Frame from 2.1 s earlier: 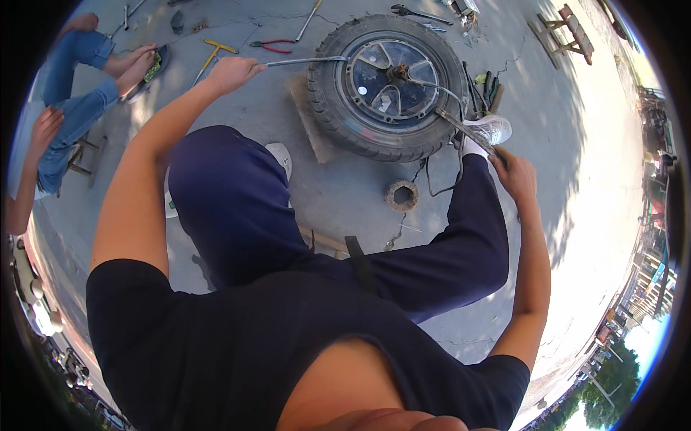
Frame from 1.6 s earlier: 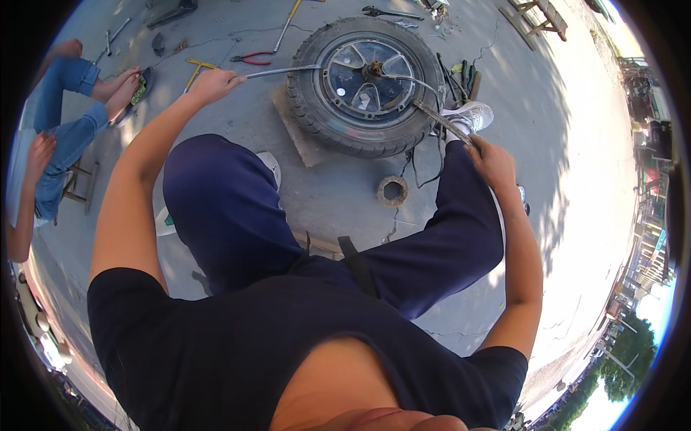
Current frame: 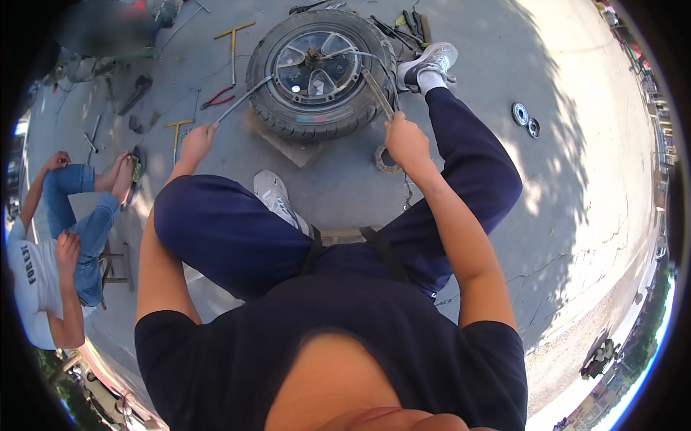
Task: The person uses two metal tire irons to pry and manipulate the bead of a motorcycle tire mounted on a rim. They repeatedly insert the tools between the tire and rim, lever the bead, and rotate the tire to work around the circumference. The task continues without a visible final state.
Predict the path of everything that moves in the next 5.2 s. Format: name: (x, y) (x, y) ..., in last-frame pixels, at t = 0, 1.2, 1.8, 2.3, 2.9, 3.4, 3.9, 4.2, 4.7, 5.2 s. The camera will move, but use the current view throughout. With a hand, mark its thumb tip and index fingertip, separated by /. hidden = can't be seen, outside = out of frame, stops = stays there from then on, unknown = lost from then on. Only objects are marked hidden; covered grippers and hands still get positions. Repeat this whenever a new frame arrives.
slim silver tire iron: (238, 102) (239, 104) (241, 103) (242, 103) (234, 102) (194, 111) (196, 36) (263, 23) (265, 38) (307, 56)
wide flat tire iron: (380, 97) (373, 103) (371, 104) (372, 106) (382, 94) (374, 109) (444, 85) (562, 150) (557, 70) (490, 125)
left hand: (217, 125)/(209, 134) (218, 126)/(211, 136) (219, 126)/(213, 134) (220, 127)/(214, 133) (213, 122)/(207, 134) (186, 120)/(187, 140) (186, 67)/(182, 87) (227, 59)/(217, 70) (235, 73)/(221, 85) (266, 86)/(248, 96)
right hand: (386, 124)/(398, 127) (373, 135)/(385, 122) (368, 137)/(380, 123) (368, 140)/(382, 125) (379, 126)/(392, 111) (382, 139)/(382, 133) (451, 137)/(434, 124) (558, 171)/(539, 143) (562, 66)/(548, 51) (494, 107)/(489, 111)

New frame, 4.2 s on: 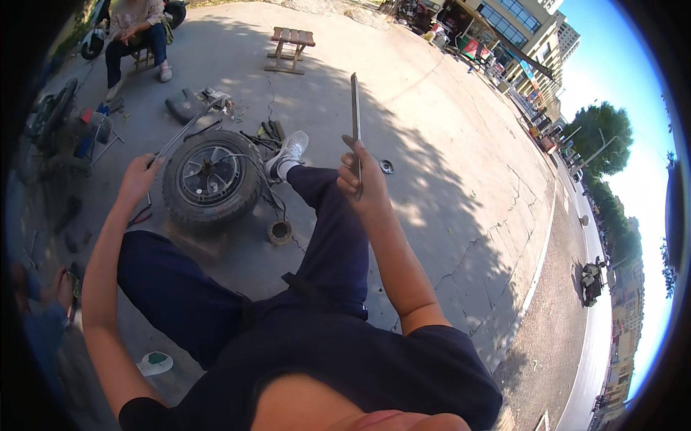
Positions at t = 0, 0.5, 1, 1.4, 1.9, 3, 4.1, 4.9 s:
slim silver tire iron: (179, 133) (180, 143) (205, 155) (182, 193) (194, 236) (210, 246) (208, 251) (208, 256)
wide flat tire iron: (356, 131) (341, 98) (332, 164) (312, 198) (282, 161) (264, 157) (256, 151) (261, 154)
left hand: (160, 156)/(151, 167) (164, 167)/(154, 178) (183, 176)/(172, 186) (164, 208)/(152, 217) (189, 257)/(182, 265) (217, 272)/(221, 286) (214, 277)/(221, 291) (216, 281)/(224, 293)
right hand: (359, 142)/(344, 139) (341, 93)/(333, 92) (328, 149)/(328, 156) (319, 199)/(323, 206) (300, 174)/(294, 166) (281, 156)/(271, 154) (269, 145)/(268, 147) (276, 146)/(271, 148)

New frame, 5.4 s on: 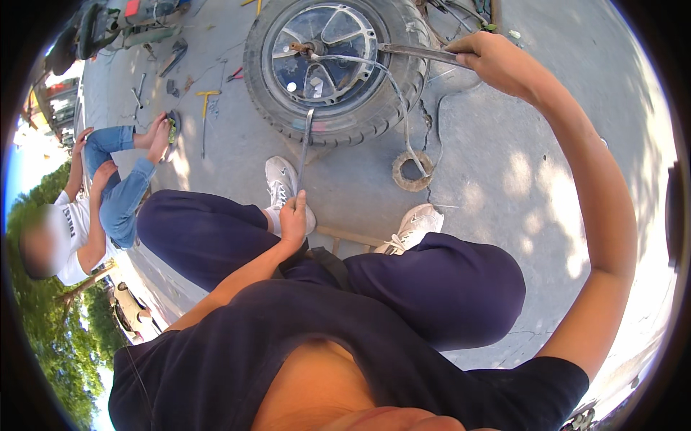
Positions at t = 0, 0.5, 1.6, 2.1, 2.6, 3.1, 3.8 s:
slim silver tire iron: (303, 156) (304, 159) (407, 181) (420, 189) (414, 189) (479, 192) (437, 151)
wide flat tire iron: (423, 53) (428, 55) (430, 88) (499, 116) (473, 112) (472, 118) (452, 128)
motorcycle wheel with tire: (335, 62) (334, 63) (309, 84) (336, 66) (344, 65) (339, 64) (332, 66)
left hand: (302, 193)/(302, 207) (305, 190)/(304, 202) (425, 188)/(416, 194) (319, 52)/(301, 30) (310, 42)/(304, 38) (318, 45)/(305, 38) (317, 40)/(301, 38)
right hand: (460, 55)/(452, 48) (461, 57)/(452, 51) (411, 123)/(410, 135) (462, 130)/(449, 134) (440, 134)/(428, 135) (476, 145)/(483, 143) (468, 180)/(472, 156)

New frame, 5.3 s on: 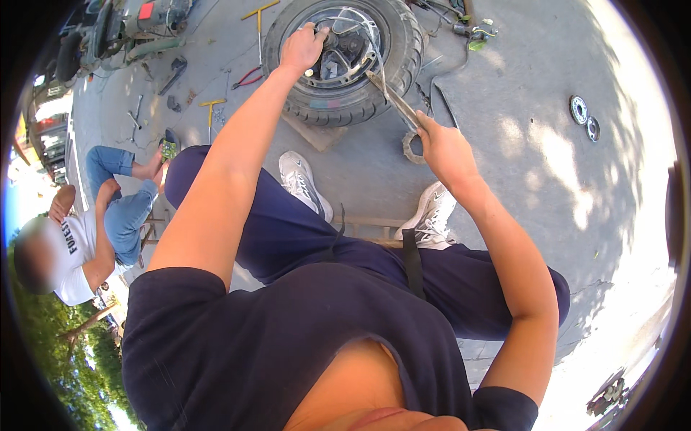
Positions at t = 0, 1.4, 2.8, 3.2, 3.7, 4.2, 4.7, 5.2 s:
wide flat tire iron: (397, 103) (402, 102) (472, 140) stops
motorcycle wheel with tire: (342, 54) (339, 52) (337, 51) (333, 48) (333, 51) (328, 49) (325, 47) (320, 54)
gray motor cable: (381, 62) (381, 62) (381, 62) (376, 37) hidden hidden hidden (354, 32)
left hand: (328, 29)/(312, 30) (329, 44)/(327, 32) (309, 36)/(327, 42) (320, 37)/(333, 37) (334, 40)/(327, 42) (334, 57)/(322, 42) (330, 54)/(322, 39) (334, 52)/(327, 37)
right hand: (422, 132)/(421, 115) (422, 128)/(422, 115) (482, 154)/(490, 160) (364, 23)/(371, 16) (343, 53)/(340, 40) (333, 50)/(329, 31) (348, 47)/(352, 44) (344, 36)/(364, 39)

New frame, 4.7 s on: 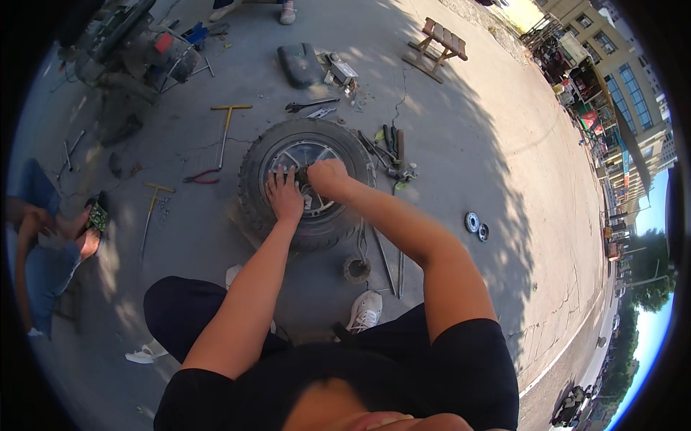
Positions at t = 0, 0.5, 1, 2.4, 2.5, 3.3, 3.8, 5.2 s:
left hand: (295, 183)/(292, 167) (301, 183)/(298, 167) (301, 184)/(298, 167) (293, 183)/(292, 168) (292, 182)/(290, 168) (298, 183)/(295, 167) (297, 183)/(294, 167) (309, 167)/(308, 159)
right hand: (317, 183)/(319, 181) (321, 175)/(337, 182) (311, 173)/(324, 170) (308, 180)/(317, 182) (308, 180)/(317, 182) (329, 176)/(341, 187) (320, 161)/(333, 174) (312, 176)/(308, 166)

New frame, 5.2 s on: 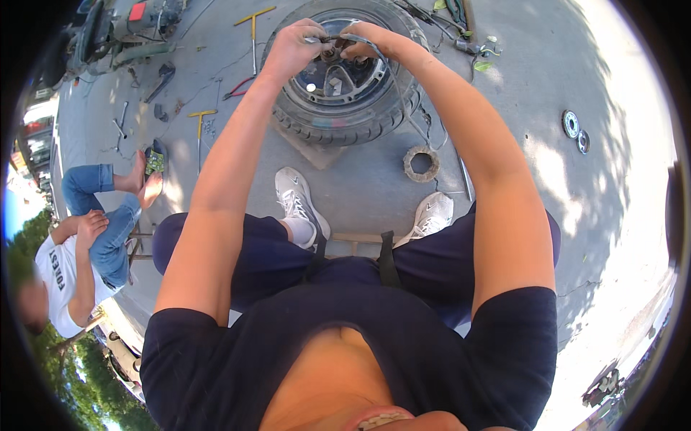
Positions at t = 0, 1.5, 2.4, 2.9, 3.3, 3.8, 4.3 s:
wide flat tire iron: (471, 168) (471, 168) (471, 168) (471, 168) (471, 168) (471, 168) (483, 146)
gray motor cable: (378, 52) (387, 55) (370, 50) (320, 5) (314, 5) outside outside
left hand: (328, 45)/(325, 37) (349, 53)/(351, 44) (340, 53)/(321, 41) (330, 52)/(325, 49) (324, 42)/(326, 50) (314, 38)/(325, 45) (312, 27)/(311, 34)
right hand: (341, 55)/(336, 46) (354, 43)/(360, 56) (326, 21)/(325, 22) (319, 10)/(318, 6) (309, 14)/(311, 3) (346, 11)/(343, 5) (457, 179)/(467, 178)

